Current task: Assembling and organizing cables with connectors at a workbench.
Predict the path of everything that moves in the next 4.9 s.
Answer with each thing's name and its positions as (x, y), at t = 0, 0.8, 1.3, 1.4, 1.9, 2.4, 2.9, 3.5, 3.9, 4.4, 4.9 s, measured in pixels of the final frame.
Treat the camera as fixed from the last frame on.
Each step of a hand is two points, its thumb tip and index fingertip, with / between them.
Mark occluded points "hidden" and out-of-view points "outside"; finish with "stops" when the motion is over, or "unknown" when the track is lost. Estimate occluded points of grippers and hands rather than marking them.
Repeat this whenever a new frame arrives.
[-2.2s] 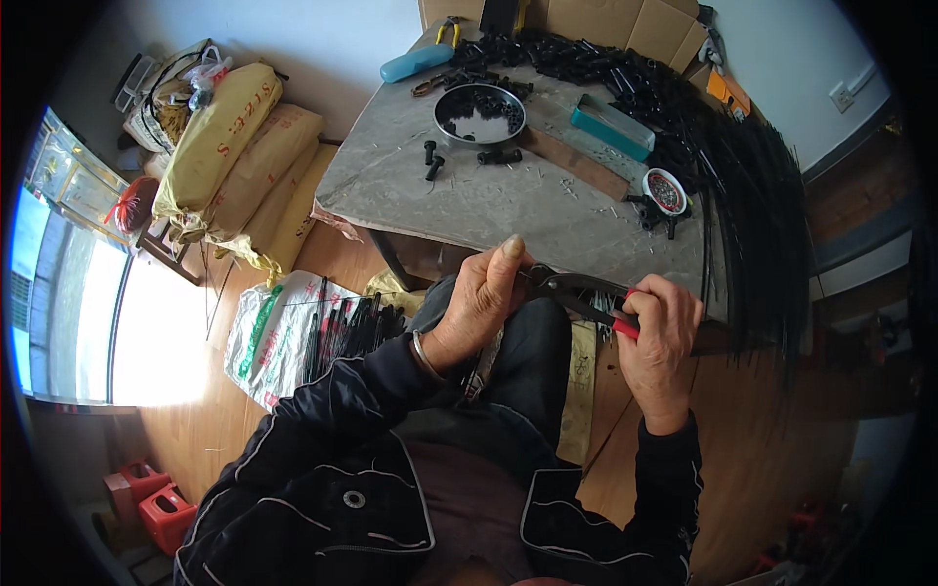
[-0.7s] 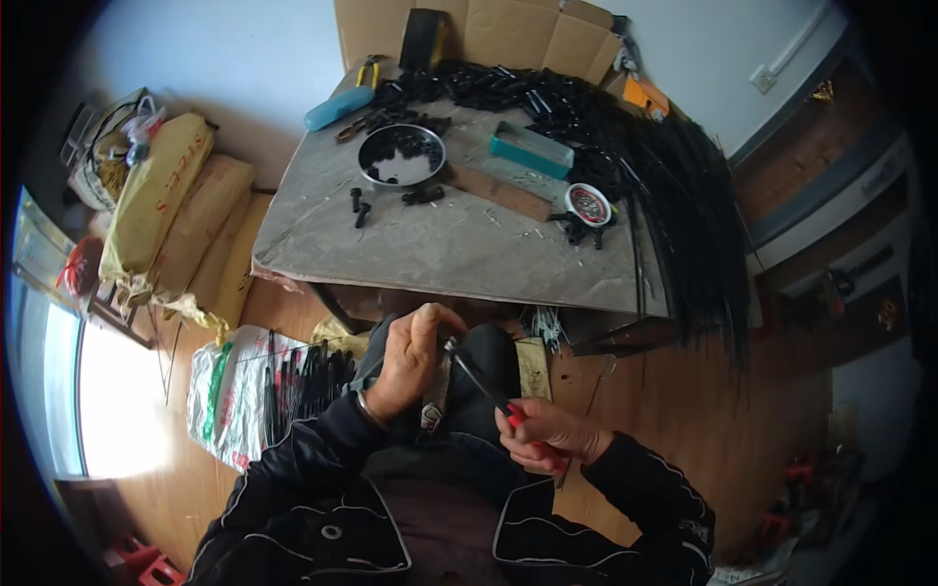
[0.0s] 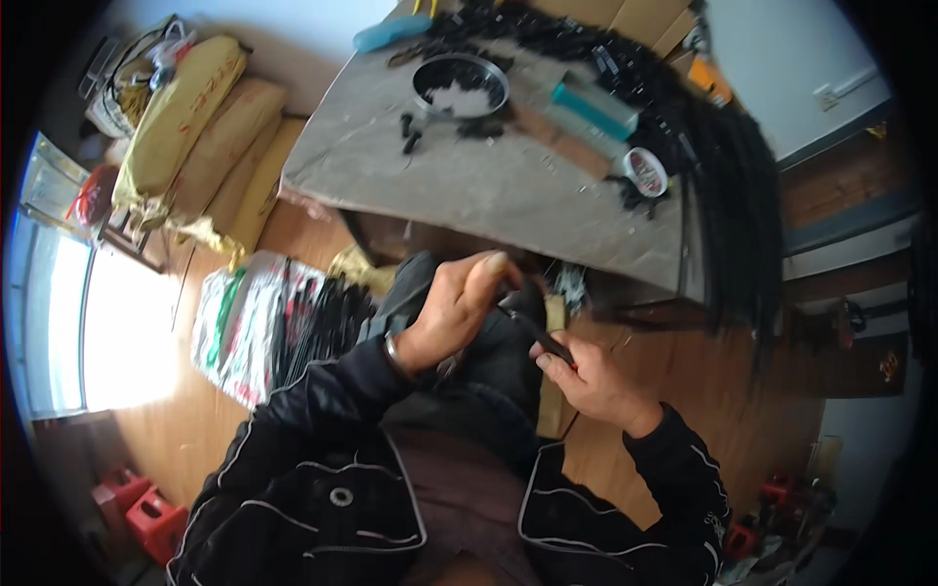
red-handled end-cutting pliers: (548, 343) (531, 373) (596, 256) (615, 224) (603, 223) (572, 271) (586, 287) (524, 257) (527, 274) (501, 276) (507, 277)
assembled black umbrella rib bundle: (500, 297) (503, 296) hidden hidden hidden hidden (528, 298) (495, 285) (473, 276) (456, 285) (462, 291)
left hand: (496, 253)/(510, 287) (508, 255)/(524, 300) (472, 234)/(497, 282) (476, 233)/(499, 281) (482, 228)/(507, 275) (487, 242)/(510, 290) (507, 285)/(542, 266) (490, 297)/(500, 255) (444, 248)/(484, 240) (431, 243)/(483, 243) (446, 250)/(487, 249)
right hand: (535, 368)/(533, 368) (523, 366)/(507, 402) (600, 267)/(600, 244) (616, 242)/(616, 214) (612, 232)/(611, 207) (576, 268)/(579, 255) (561, 278)/(546, 288) (508, 258)/(511, 260) (496, 264)/(492, 284) (471, 266)/(461, 269) (470, 268)/(466, 270)

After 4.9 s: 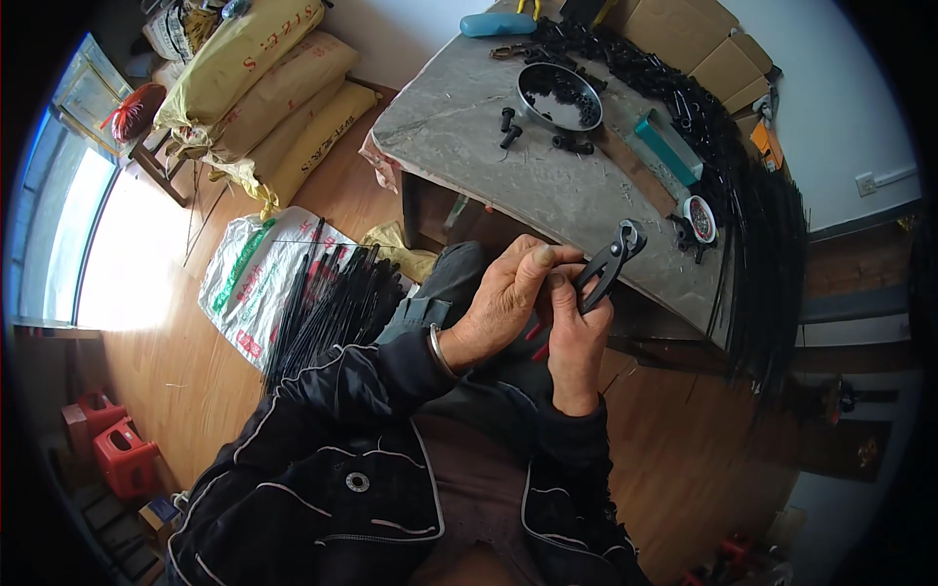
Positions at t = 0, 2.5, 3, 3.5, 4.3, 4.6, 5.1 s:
red-handled end-cutting pliers: (589, 287) (625, 236) (635, 245) stops
assembled black umbrella rib bundle: (544, 290) (263, 282) hidden hidden hidden hidden hidden
bunch of thin black umbrella ribs: hidden hidden (744, 220) (772, 232) (830, 200) (786, 186) (781, 218)
left hand: (547, 249)/(572, 257) (281, 160)/(271, 149) (347, 276)/(330, 264) (389, 293)/(397, 292) (755, 268)/(730, 271) (803, 186)/(789, 211) (742, 191)/(714, 205)
right hand: (558, 271)/(548, 271) (632, 237)/(653, 232) (747, 252)/(757, 261) (782, 255)/(784, 266) (830, 237)/(836, 242) (776, 243)/(783, 243) (789, 230)/(779, 246)

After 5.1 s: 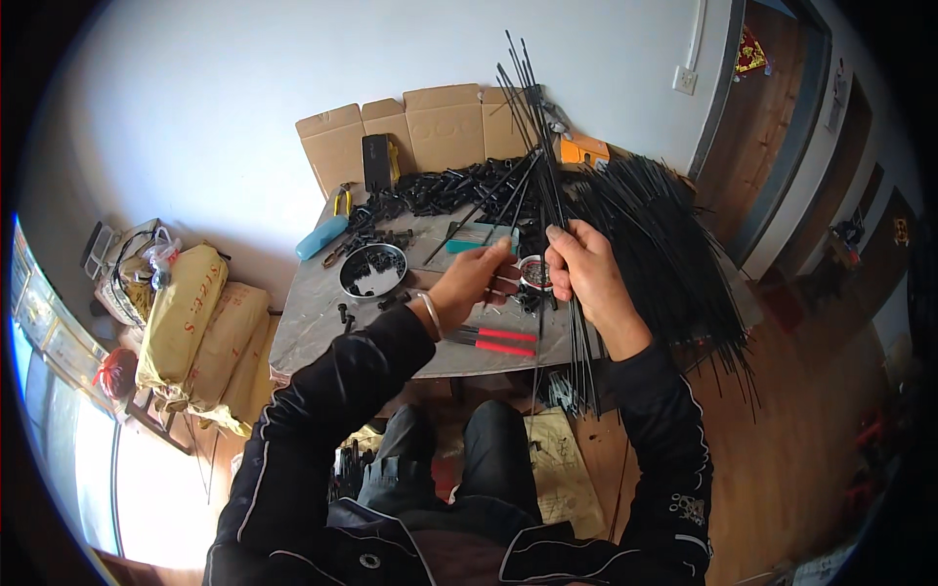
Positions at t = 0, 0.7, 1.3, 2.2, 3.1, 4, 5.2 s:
bunch of thin black umbrella ribs: (557, 220) (562, 210) (418, 177) (406, 221) (436, 240) (402, 241) (431, 264)
left hand: (511, 235)/(516, 260) (545, 186)/(574, 231) (433, 153)/(443, 170) (395, 168)/(408, 170) (426, 161)/(440, 172) (401, 177)/(420, 169) (431, 270)/(458, 267)
right hand: (553, 228)/(560, 247) (554, 228)/(551, 231) (417, 268)/(416, 278) (453, 265)/(448, 274) (440, 296)/(432, 308) (599, 350)/(593, 360) (450, 303)/(446, 264)

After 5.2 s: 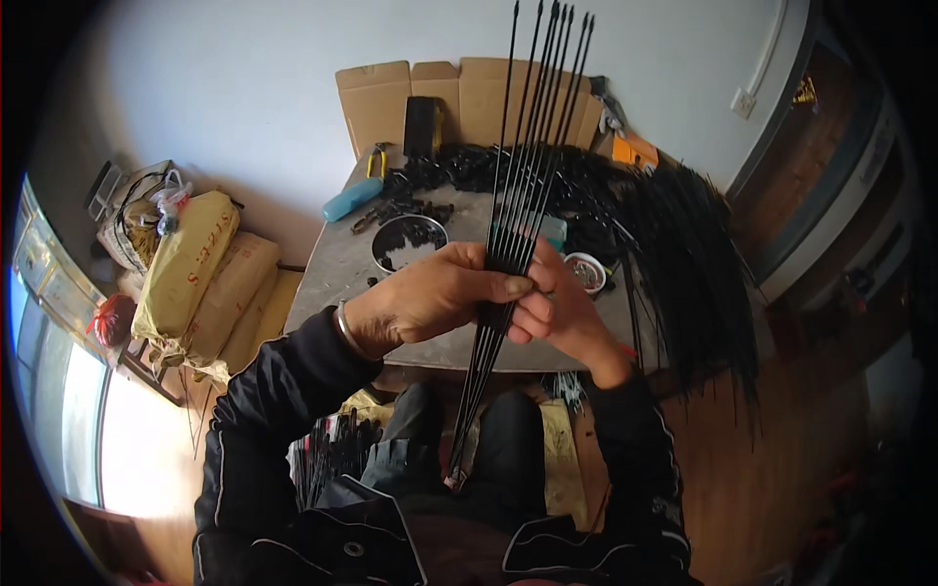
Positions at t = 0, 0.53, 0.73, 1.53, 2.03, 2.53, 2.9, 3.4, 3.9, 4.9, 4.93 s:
bunch of thin black umbrella ribs: (510, 261) (495, 312) (492, 321) (492, 305) (500, 287) (494, 289) (494, 299) stops
left hand: (522, 276)/(551, 276) (487, 366)/(503, 365) (493, 374)/(508, 368) (515, 303)/(523, 299) (520, 309)/(528, 299) (519, 306)/(531, 290) (515, 305)/(524, 289) (515, 303)/(528, 293) (517, 302)/(529, 293) (526, 309)/(542, 298) (525, 308)/(541, 298)
right hand: (518, 304)/(516, 259) (527, 280)/(519, 235) (510, 267)/(487, 241) (519, 302)/(506, 294) (532, 227)/(538, 226) (557, 203)/(551, 205) (520, 297)/(527, 289) (565, 298)/(553, 280) (571, 305)/(553, 286) (558, 295)/(552, 286) (558, 295)/(551, 285)

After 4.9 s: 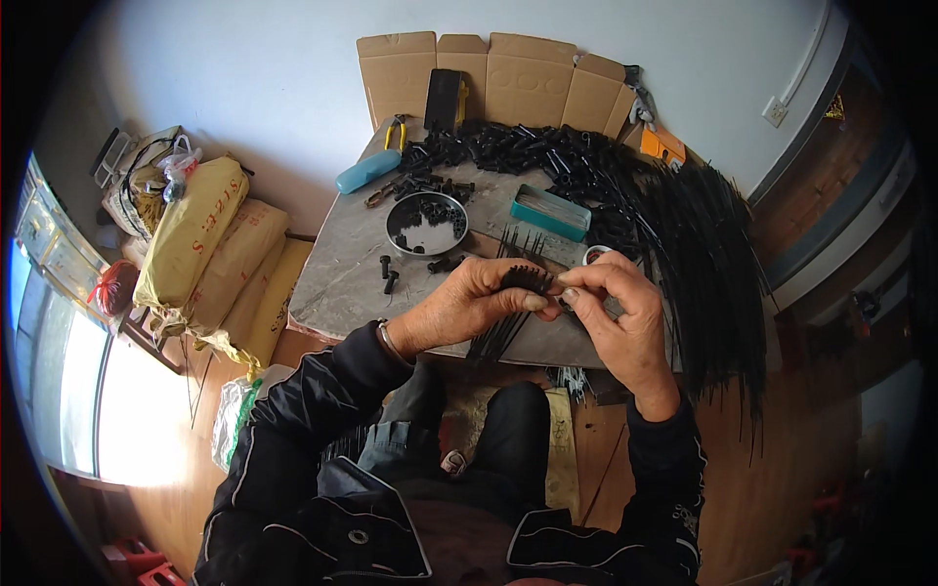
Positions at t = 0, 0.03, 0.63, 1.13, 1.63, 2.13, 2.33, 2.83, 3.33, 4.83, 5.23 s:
bunch of thin black umbrella ribs: (513, 290) (512, 290) (514, 293) (507, 294) (512, 314) (512, 312) (508, 324) (509, 313) (511, 305) stops
thin metal wire: (557, 287) (556, 287) (554, 285) hidden hidden hidden hidden (627, 332) (582, 349) (596, 350) (595, 325)
thin metal wire: hidden hidden hidden hidden hidden hidden hidden (567, 203) (539, 257) (535, 254) (534, 249)
left hand: (541, 302)/(558, 291) (541, 302)/(558, 291) (538, 326)/(550, 290) (528, 332)/(540, 286) (508, 363)/(520, 312) (515, 370)/(519, 294) (511, 384)/(519, 311) (506, 394)/(521, 322) stops
right hand: (576, 290)/(571, 280) (576, 290)/(570, 280) (566, 287)/(570, 275) (520, 295)/(552, 273) (513, 251)/(518, 246) (556, 221)/(553, 220) (556, 204)/(560, 201) (572, 199)/(576, 198) (549, 257)/(547, 251) (543, 253)/(545, 249) (542, 247)/(542, 243)

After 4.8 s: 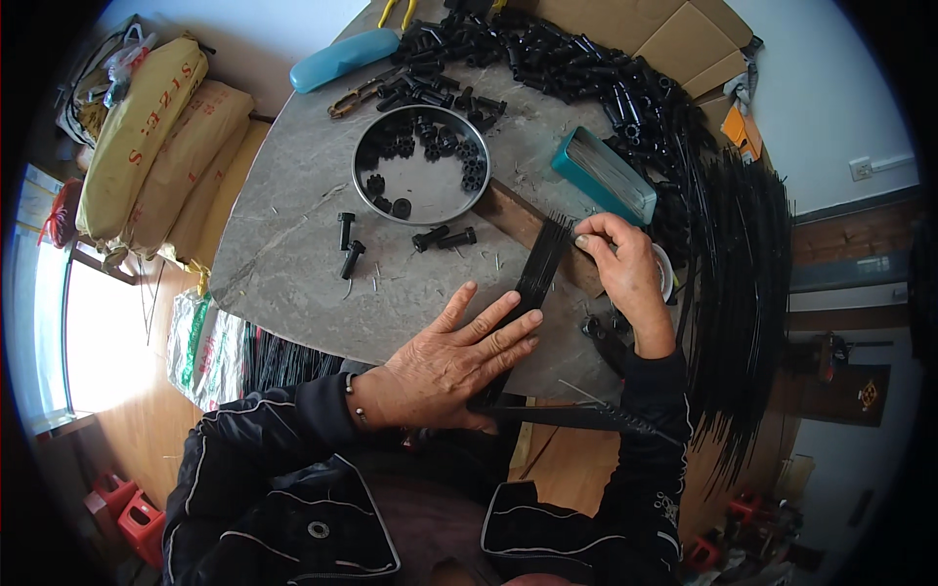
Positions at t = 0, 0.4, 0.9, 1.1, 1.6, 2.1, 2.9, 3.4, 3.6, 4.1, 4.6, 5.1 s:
bunch of thin black umbrella ribs: (525, 305) (524, 305) (525, 304) (526, 304) (527, 317) (527, 317) (527, 317) (528, 319) (534, 319) (536, 381) (345, 368) (429, 472)
thin metal wire: (619, 412) (628, 379) (635, 383) (637, 382) (621, 438) (614, 433) (602, 425) (606, 426) (617, 429) hidden hidden hidden
thin metal wire: hidden hidden hidden hidden (600, 171) (589, 244) (590, 255) (586, 254) (583, 248) hidden hidden hidden
right hand: (584, 238)/(588, 232) (583, 227)/(585, 221) (606, 248)/(604, 242) (599, 236)/(599, 229) (609, 175)/(612, 173) (619, 249)/(614, 239) (623, 272)/(620, 261) (619, 268)/(612, 262) (611, 257)/(604, 249) (548, 313)/(527, 284) (454, 478)/(441, 463) (445, 484)/(436, 462)

